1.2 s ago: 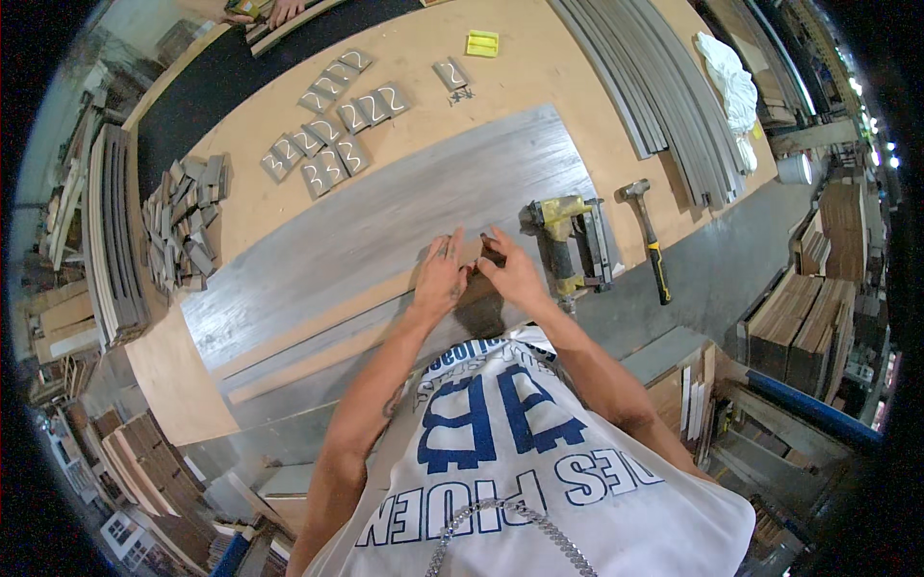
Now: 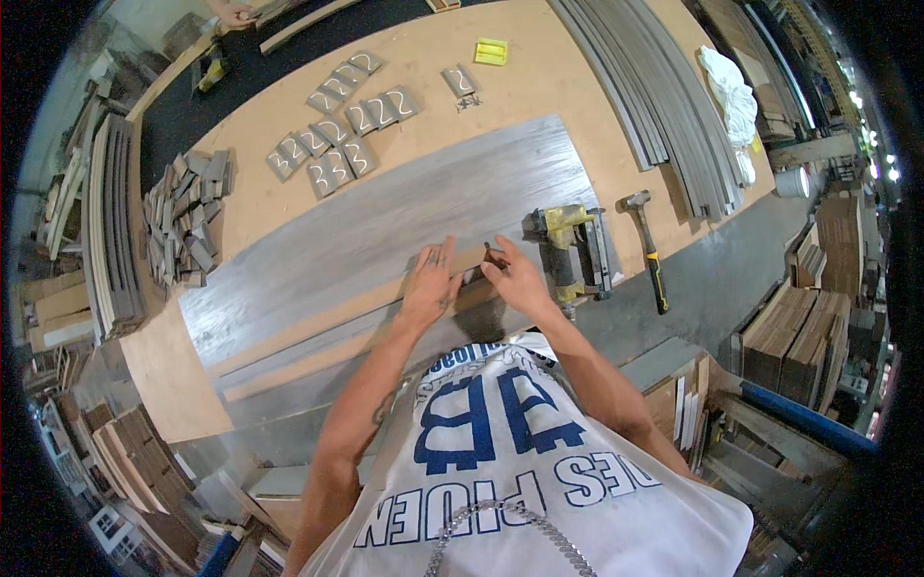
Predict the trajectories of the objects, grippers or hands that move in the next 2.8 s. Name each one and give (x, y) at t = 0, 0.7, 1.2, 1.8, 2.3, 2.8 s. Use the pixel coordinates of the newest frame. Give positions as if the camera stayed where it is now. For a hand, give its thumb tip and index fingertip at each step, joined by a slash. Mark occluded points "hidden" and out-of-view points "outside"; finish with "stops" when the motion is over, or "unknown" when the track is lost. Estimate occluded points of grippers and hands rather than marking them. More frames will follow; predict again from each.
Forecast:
yellow pneumatic nail gun: (569, 245) (570, 238) (531, 260) (522, 253) (520, 253) (530, 262)
small gray wooden block: (471, 268) (478, 264) (483, 260) (485, 255) (483, 256) (478, 262)
left hand: (459, 275)/(449, 234) (483, 270)/(469, 228) (472, 276)/(472, 231) (481, 277)/(479, 252) (485, 274)/(479, 240) (481, 271)/(473, 234)
right hand: (485, 268)/(500, 238) (560, 246)/(595, 218) (516, 264)/(522, 263) (505, 258)/(517, 262) (505, 260)/(517, 264) (517, 271)/(530, 277)

